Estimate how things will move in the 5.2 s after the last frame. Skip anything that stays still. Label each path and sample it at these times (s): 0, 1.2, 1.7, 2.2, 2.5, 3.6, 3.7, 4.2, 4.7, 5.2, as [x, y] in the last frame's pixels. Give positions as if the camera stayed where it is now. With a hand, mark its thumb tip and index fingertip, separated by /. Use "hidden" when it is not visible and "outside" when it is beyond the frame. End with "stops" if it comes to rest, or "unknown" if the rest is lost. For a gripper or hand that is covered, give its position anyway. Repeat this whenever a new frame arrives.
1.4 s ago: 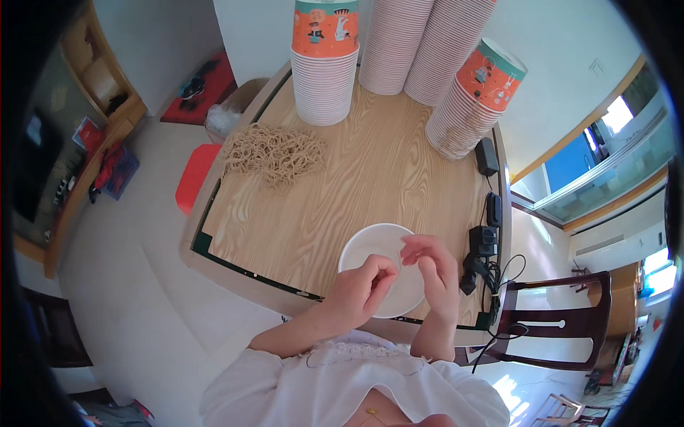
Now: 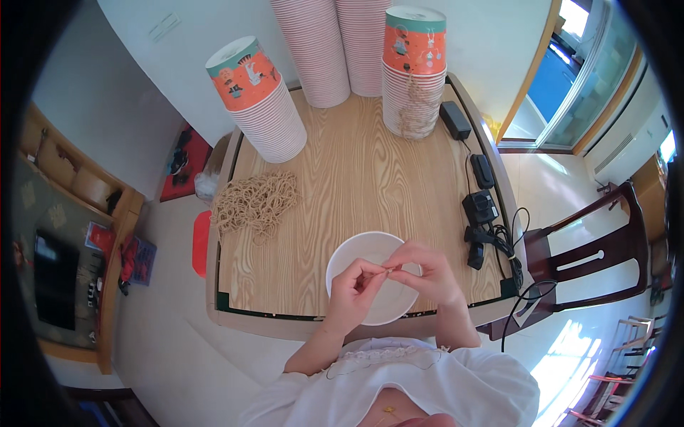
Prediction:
piece of brown twine: [387, 271] [396, 266] [417, 236] [399, 235] [398, 243] [415, 235] [412, 236] [397, 238] hidden hidden
left hand: [384, 274]/[381, 274] [388, 273]/[386, 271] [387, 257]/[384, 256] [385, 250]/[383, 248] [394, 248]/[393, 245] [391, 251]/[388, 249] [389, 252]/[385, 252] [383, 252]/[379, 251] [379, 248]/[374, 249] [378, 249]/[374, 249]
right hand: [393, 274]/[391, 264] [396, 264]/[402, 262] [421, 223]/[418, 232] [405, 236]/[401, 236] [405, 254]/[405, 238] [419, 226]/[415, 225] [417, 226]/[412, 225] [404, 233]/[402, 229] [399, 235]/[396, 233] [397, 236]/[394, 235]

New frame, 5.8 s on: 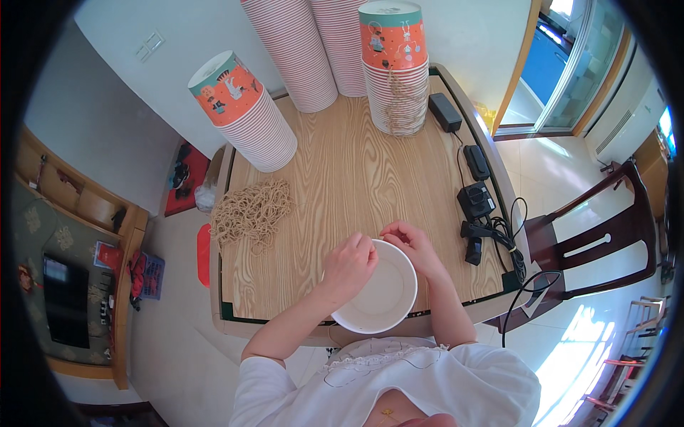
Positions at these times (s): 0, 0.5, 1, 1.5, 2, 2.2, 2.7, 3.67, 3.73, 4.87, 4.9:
orange paper bucket with white interior: [371, 286] [371, 287] [371, 289] [378, 290] [389, 298] [386, 303] [391, 301] [388, 303] [385, 303] [395, 302] [395, 302]
piece of brown twine: hidden hidden hidden [387, 238] [388, 239] [380, 244] [389, 244] [384, 254] [380, 255] [391, 253] [392, 253]
left hand: [371, 251]/[366, 252] [372, 251]/[367, 251] [375, 252]/[369, 250] [372, 251]/[366, 245] [387, 245]/[392, 248] [385, 247]/[392, 248] [386, 246]/[390, 244] [375, 253]/[380, 250] [370, 257]/[374, 254] [377, 257]/[380, 254] [378, 257]/[381, 253]
right hand: [387, 237]/[384, 236] [385, 241]/[378, 241] [385, 242]/[382, 244] [391, 231]/[390, 233] [385, 231]/[384, 231] [382, 233]/[378, 232] [391, 233]/[390, 234] [389, 235]/[393, 246] stops

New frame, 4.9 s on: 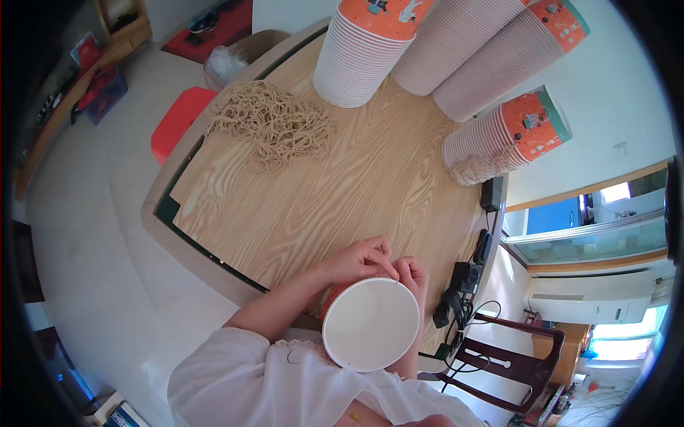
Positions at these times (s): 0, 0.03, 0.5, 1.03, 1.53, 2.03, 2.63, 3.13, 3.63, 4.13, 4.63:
right hand: [399, 263]/[395, 268] [399, 264]/[395, 269] [399, 259]/[396, 264] [398, 271]/[397, 261] [393, 278]/[391, 273] [393, 274]/[391, 270] [400, 274]/[399, 280] [402, 272]/[400, 283] [403, 270]/[399, 271] [400, 274]/[393, 280] [397, 278]/[397, 280]

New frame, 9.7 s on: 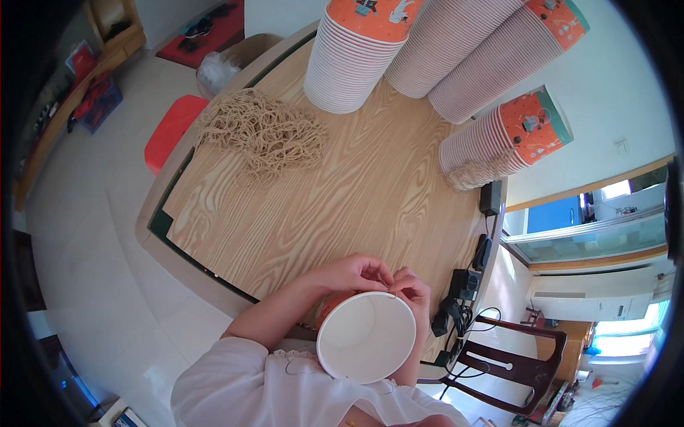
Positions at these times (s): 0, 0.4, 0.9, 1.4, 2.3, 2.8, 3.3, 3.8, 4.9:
left hand: [386, 290]/[392, 284] [385, 288]/[389, 285] [380, 284]/[386, 281] [388, 285]/[394, 275] [386, 280]/[388, 273] [385, 276]/[385, 273] [387, 282]/[391, 278] [382, 284]/[388, 279] [384, 272]/[386, 268]
right hand: [387, 292]/[390, 290] [388, 291]/[391, 289] [385, 291]/[390, 285] [389, 288]/[394, 285] [389, 284]/[396, 281] [389, 285]/[397, 282] [390, 285]/[396, 283] [391, 288]/[397, 285] [384, 277]/[390, 272]

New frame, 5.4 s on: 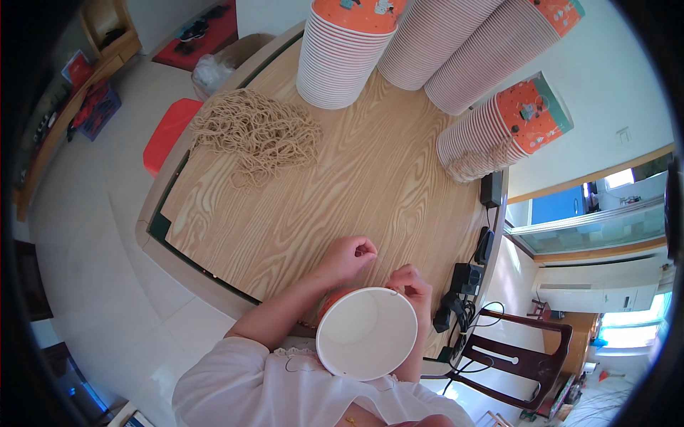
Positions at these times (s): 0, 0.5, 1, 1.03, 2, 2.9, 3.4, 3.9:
left hand: [374, 257]/[373, 255] [365, 251]/[364, 246] [376, 287]/[386, 275] [377, 287]/[385, 277] [386, 282]/[382, 278] [386, 282]/[386, 279] stops

